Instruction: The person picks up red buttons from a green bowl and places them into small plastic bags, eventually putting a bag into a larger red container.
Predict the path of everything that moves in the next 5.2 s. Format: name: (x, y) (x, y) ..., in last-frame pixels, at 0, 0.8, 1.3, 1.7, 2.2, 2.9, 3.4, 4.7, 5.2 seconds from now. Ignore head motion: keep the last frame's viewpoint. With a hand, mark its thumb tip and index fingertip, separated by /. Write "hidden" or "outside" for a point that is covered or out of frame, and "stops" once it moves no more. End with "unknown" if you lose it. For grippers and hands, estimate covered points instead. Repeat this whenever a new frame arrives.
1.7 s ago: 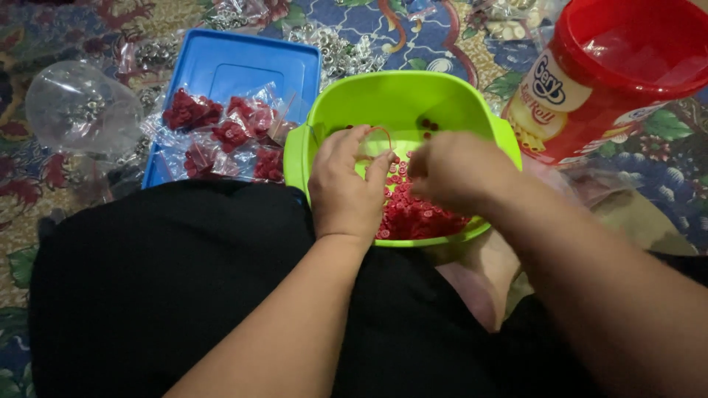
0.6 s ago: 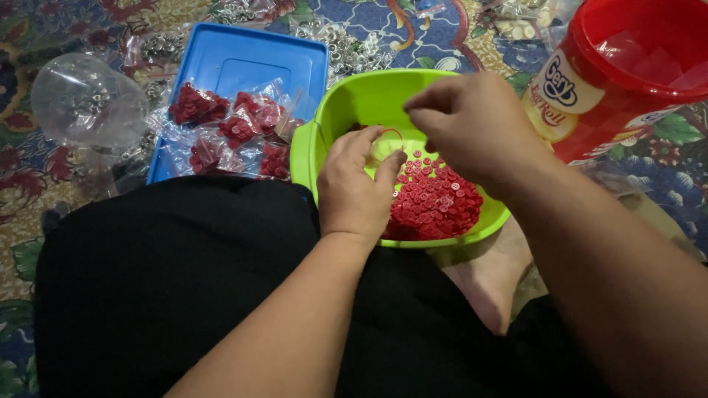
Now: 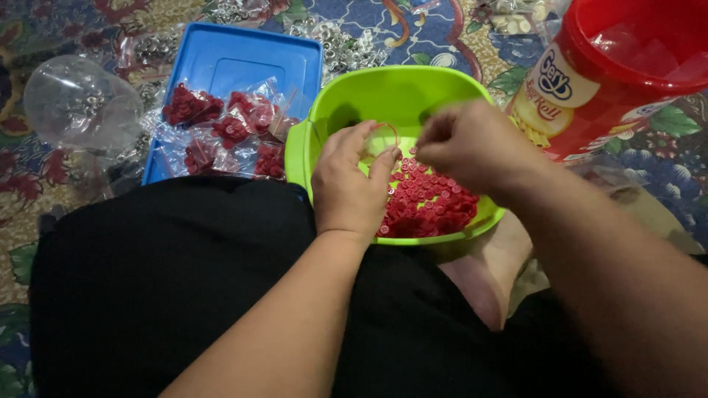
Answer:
small clear zip bag with red buttons: (381, 145) (382, 147) (384, 146) (384, 146) (381, 147) (385, 147) (383, 147) (355, 128) (396, 133)
left hand: (394, 152)/(374, 123) (394, 152)/(380, 128) (399, 149)/(380, 127) (398, 146)/(382, 127) (397, 153)/(379, 130) (399, 153)/(379, 130) (399, 153)/(379, 130) (368, 137)/(350, 115) (408, 144)/(390, 120)
right hand: (412, 156)/(414, 154) (407, 117)/(408, 122) (404, 118)/(389, 105) (401, 116)/(378, 95) (432, 215)/(428, 209) (412, 121)/(407, 111) (419, 187)/(420, 187) (430, 192)/(431, 199) (432, 107)/(422, 100)

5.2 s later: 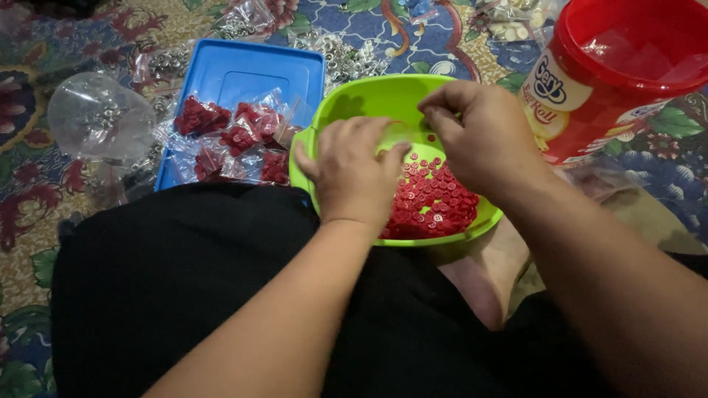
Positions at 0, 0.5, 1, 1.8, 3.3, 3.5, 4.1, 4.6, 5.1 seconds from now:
small clear zip bag with red buttons: (394, 138) (366, 139) (423, 140) (365, 137) (394, 156) (415, 154) (374, 143) (379, 135) (406, 134)
left hand: (406, 149)/(388, 126) (380, 148)/(361, 128) (439, 147)/(421, 128) (385, 143)/(364, 123) (399, 169)/(386, 145) (420, 167)/(411, 143) (392, 156)/(372, 129) (391, 142)/(370, 125) (412, 150)/(396, 123)
right hand: (427, 113)/(418, 107) (426, 199)/(426, 200) (441, 122)/(434, 120) (444, 216)/(446, 211) (429, 163)/(434, 163) (431, 155)/(429, 151) (430, 187)/(426, 189) (432, 218)/(440, 218) (439, 117)/(421, 112)

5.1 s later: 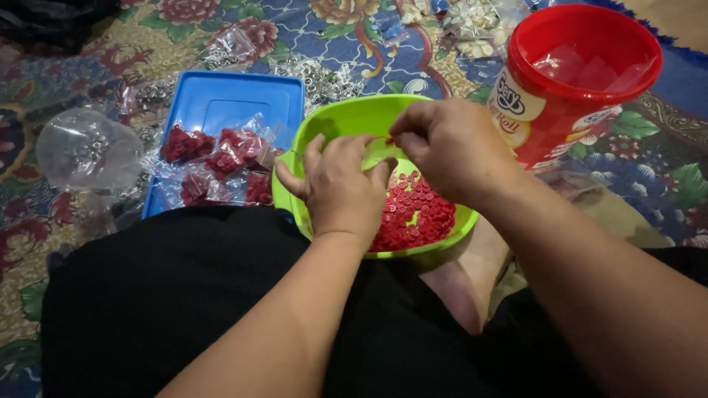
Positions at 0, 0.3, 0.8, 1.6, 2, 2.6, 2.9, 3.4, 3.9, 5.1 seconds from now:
small clear zip bag with red buttons: (379, 153) (375, 155) (345, 154) (363, 156) (352, 158) (374, 151) (350, 154) (391, 150) (389, 153) (374, 188)
left hand: (386, 166)/(369, 142) (386, 167)/(365, 143) (364, 165)/(341, 141) (370, 169)/(355, 145) (363, 168)/(343, 149) (381, 162)/(363, 140) (359, 163)/(341, 146) (399, 157)/(387, 140) (399, 158)/(383, 145) (384, 149)/(386, 156)
right hand: (404, 137)/(389, 132) (408, 124)/(389, 109) (401, 203)/(398, 201) (407, 177)/(404, 171) (417, 229)/(416, 227) (411, 153)/(404, 148) (417, 222)/(420, 219) (395, 134)/(392, 127) (392, 130)/(392, 129) (374, 149)/(381, 156)

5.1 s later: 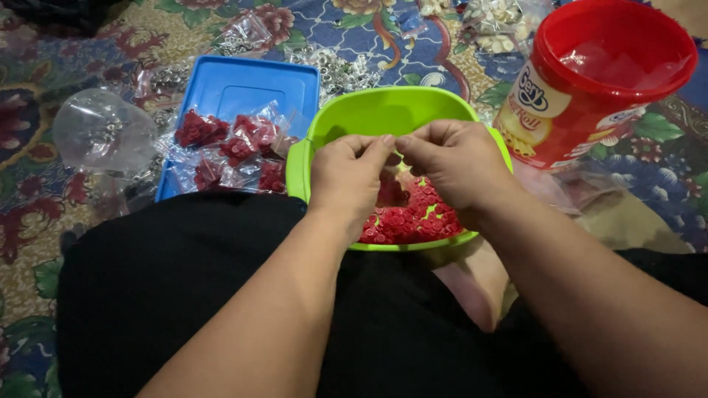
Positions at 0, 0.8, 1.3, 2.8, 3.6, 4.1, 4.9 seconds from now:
small clear zip bag with red buttons: (392, 180) (390, 182) (198, 127) stops
red Gery plastic tub: (595, 84) (595, 84) (595, 84) (618, 134) (617, 132) (602, 81) (602, 81)
bunch of empty clear plastic bags: (608, 65) (608, 65) (608, 65) (559, 127) (566, 114) (674, 47) (472, 101)
left hand: (403, 141)/(405, 149) (394, 149)/(390, 154) (265, 103)/(224, 112) (526, 155)/(543, 137) (532, 152)/(544, 125) (608, 37)/(545, 58) (365, 119)/(365, 121)
right hand: (392, 141)/(399, 149) (396, 140)/(401, 155) (540, 86)/(554, 79) (544, 146)/(573, 169) (559, 141)/(575, 135) (680, 49)/(698, 41) (474, 135)/(495, 119)

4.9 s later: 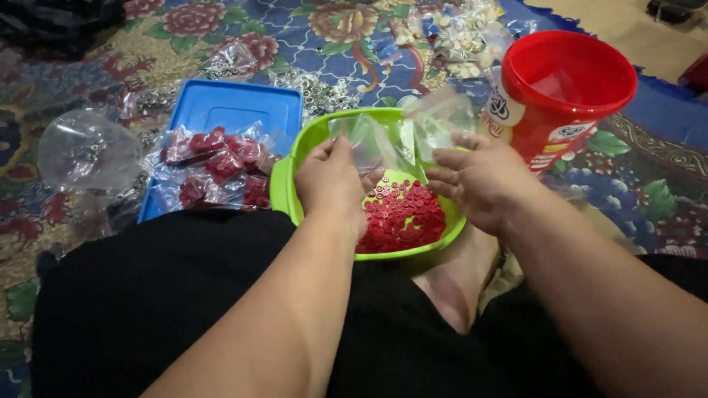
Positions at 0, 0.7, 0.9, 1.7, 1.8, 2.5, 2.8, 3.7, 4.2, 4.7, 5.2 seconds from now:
bunch of empty clear plastic bags: (438, 122) (362, 156) stops
small clear zip bag: (363, 140) (363, 147) (365, 147) (376, 191) (377, 200) (377, 206) (383, 194) (378, 189) (392, 186) (372, 182) (353, 186)
left hand: (342, 138)/(342, 140) (339, 139)/(342, 145) (325, 139)/(322, 142) (365, 192)/(366, 195) (373, 201)/(374, 199) (371, 211)/(371, 208) (381, 197)/(383, 192) (376, 181)/(372, 191) (386, 193)/(387, 178) (370, 193)/(377, 163) (367, 186)/(341, 164)
right hand: (441, 152)/(461, 138) (386, 147)/(397, 141) (397, 153)/(412, 136) (379, 192)/(368, 180) (386, 197)/(377, 189) (370, 192)/(381, 208) (386, 194)/(392, 194) (382, 196)/(384, 190) (405, 174)/(409, 165) (371, 167)/(378, 168) (385, 247)/(380, 240)

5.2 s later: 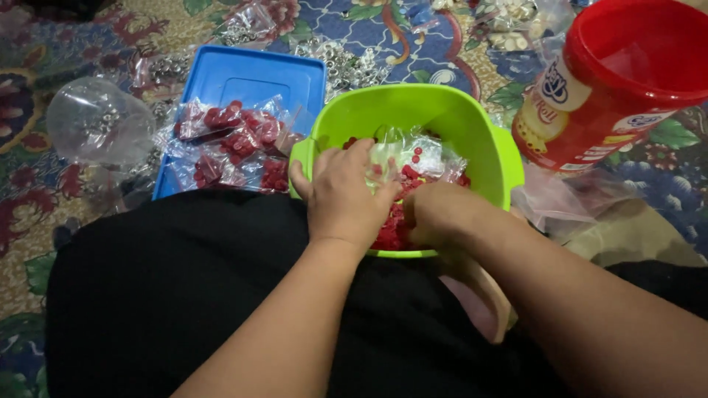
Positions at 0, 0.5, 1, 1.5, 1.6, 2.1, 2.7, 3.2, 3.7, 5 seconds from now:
small clear zip bag: (382, 171) (405, 182) (399, 177) (338, 140) (332, 141) (401, 159) (407, 164) (406, 167) (408, 168) (365, 155)
left hand: (398, 172)/(370, 146) (417, 192)/(399, 155) (427, 179)/(398, 153) (344, 100)/(334, 102) (332, 98)/(325, 104) (419, 169)/(391, 133) (441, 173)/(406, 136) (438, 186)/(406, 147) (440, 184)/(415, 151) (384, 166)/(351, 131)
right hand: (412, 237)/(406, 229) (408, 171)/(399, 166) (409, 150)/(394, 140) (409, 232)/(413, 218) (408, 245)/(410, 239) (427, 135)/(415, 123) (422, 146)/(421, 135) (428, 147)/(417, 122) (430, 136)/(412, 130) (416, 237)/(412, 233)

